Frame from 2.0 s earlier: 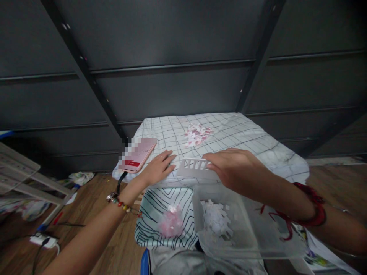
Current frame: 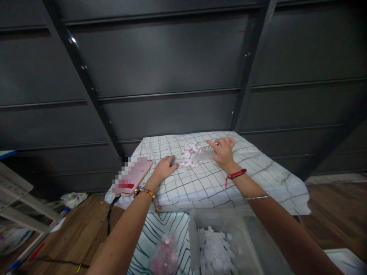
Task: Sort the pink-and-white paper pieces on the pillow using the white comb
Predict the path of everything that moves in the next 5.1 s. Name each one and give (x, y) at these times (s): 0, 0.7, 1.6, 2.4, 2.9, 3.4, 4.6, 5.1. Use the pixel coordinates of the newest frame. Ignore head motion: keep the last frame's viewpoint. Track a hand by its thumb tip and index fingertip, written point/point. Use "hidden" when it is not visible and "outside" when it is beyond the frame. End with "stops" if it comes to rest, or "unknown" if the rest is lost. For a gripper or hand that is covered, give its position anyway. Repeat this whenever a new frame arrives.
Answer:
white plastic comb: (209, 152) (207, 153) (209, 155) (210, 154) (213, 158) (209, 157) (203, 163) (206, 160)
right hand: (216, 148)/(205, 143) (214, 150)/(204, 146) (216, 149)/(207, 146) (219, 148)/(209, 145) (222, 151)/(210, 147) (220, 153)/(206, 149) (212, 155)/(198, 153) (220, 156)/(205, 152)

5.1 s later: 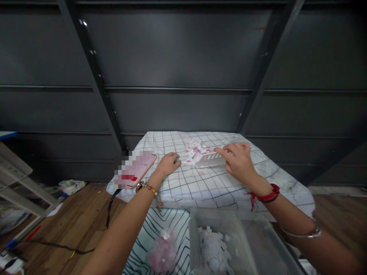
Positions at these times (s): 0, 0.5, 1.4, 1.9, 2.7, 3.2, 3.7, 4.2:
white plastic comb: (214, 159) (218, 159) (219, 164) (219, 162) (209, 175) (187, 192) (221, 153) (214, 155)
left hand: (179, 162)/(181, 159) (179, 161)/(180, 158) (179, 161)/(180, 158) (179, 161)/(180, 158) (172, 178)/(173, 167) (171, 179)/(173, 169) (174, 168)/(174, 169) (183, 160)/(180, 152)
right hand: (229, 157)/(214, 151) (230, 156)/(215, 151) (233, 163)/(217, 156) (233, 159)/(218, 153) (221, 172)/(210, 166) (202, 186)/(189, 182) (233, 148)/(222, 143) (226, 152)/(213, 148)

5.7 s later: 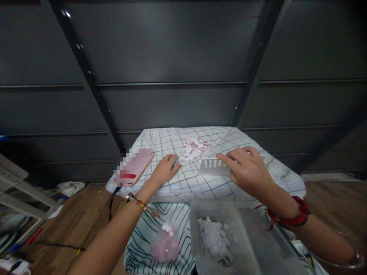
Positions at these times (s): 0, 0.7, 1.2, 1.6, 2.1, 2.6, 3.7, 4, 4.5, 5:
white plastic comb: (218, 167) (201, 169) (203, 164) (202, 159) (206, 159) (210, 155) (200, 175) (209, 160) (216, 153) (219, 154)
left hand: (179, 164)/(179, 157) (173, 173)/(175, 164) (174, 170)/(176, 161) (174, 169)/(176, 161) (174, 169)/(175, 162) (173, 169)/(175, 162) (172, 172)/(173, 165) (171, 172)/(173, 165) (172, 172)/(173, 165) (188, 166)/(184, 152)
right hand: (232, 161)/(219, 158) (212, 163)/(199, 161) (214, 154)/(201, 153) (211, 149)/(198, 150) (217, 150)/(203, 148) (221, 149)/(209, 147) (214, 170)/(201, 168) (224, 157)/(212, 150) (230, 151)/(219, 144) (231, 150)/(218, 145)

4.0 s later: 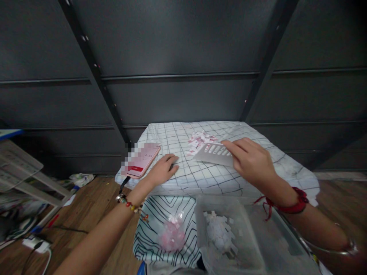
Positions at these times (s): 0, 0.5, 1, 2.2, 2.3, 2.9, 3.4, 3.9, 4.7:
white plastic comb: (218, 154) (224, 147) (227, 148) (230, 152) (229, 153) (227, 157) (223, 155) (223, 157) (211, 165)
left hand: (178, 166)/(179, 159) (178, 166)/(179, 159) (195, 161)/(190, 146) (198, 167)/(196, 155) (198, 167)/(196, 155) (198, 167)/(195, 155) (194, 163)/(195, 154) (178, 163)/(182, 155) (177, 164)/(179, 158)
right hand: (234, 151)/(222, 144) (240, 145)/(228, 139) (241, 145)/(227, 139) (247, 148)/(231, 143) (246, 149)/(229, 145) (244, 150)/(226, 148) (238, 150)/(222, 146) (235, 152)/(223, 147) (224, 160)/(210, 157)

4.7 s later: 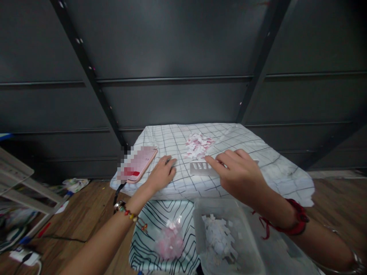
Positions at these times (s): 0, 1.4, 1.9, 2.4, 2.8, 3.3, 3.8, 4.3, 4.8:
white plastic comb: (209, 169) (227, 153) (230, 153) (220, 150) (225, 153) (227, 149) (226, 150) (218, 156) (220, 161)
left hand: (174, 167)/(177, 161) (193, 164)/(193, 155) (197, 171)/(199, 161) (197, 171)/(197, 161) (197, 171)/(197, 161) (197, 171)/(197, 161) (197, 171)/(197, 161) (191, 166)/(196, 159) (188, 166)/(195, 157)
right hand: (222, 163)/(207, 160) (242, 148)/(229, 144) (246, 147)/(232, 144) (235, 144)/(221, 141) (241, 146)/(226, 143) (241, 145)/(228, 141) (240, 145)/(226, 141) (236, 152)/(222, 149) (235, 155)/(220, 155)

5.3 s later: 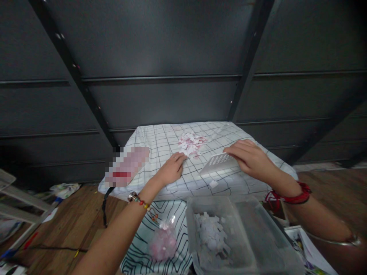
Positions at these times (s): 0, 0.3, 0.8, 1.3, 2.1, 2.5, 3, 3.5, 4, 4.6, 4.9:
white plastic comb: (222, 164) (228, 173) (226, 172) (225, 170) (215, 162) (214, 163) (210, 164) (210, 165) (209, 164) (210, 165) (219, 156)
right hand: (235, 155)/(223, 156) (242, 161)/(227, 164) (239, 163)/(226, 162) (240, 161)/(225, 160) (211, 147)/(205, 145) (212, 148)/(206, 148) (210, 151)/(205, 153) (209, 151)/(204, 153) (209, 151)/(203, 153) (209, 150)/(203, 153) (217, 139)/(212, 141)

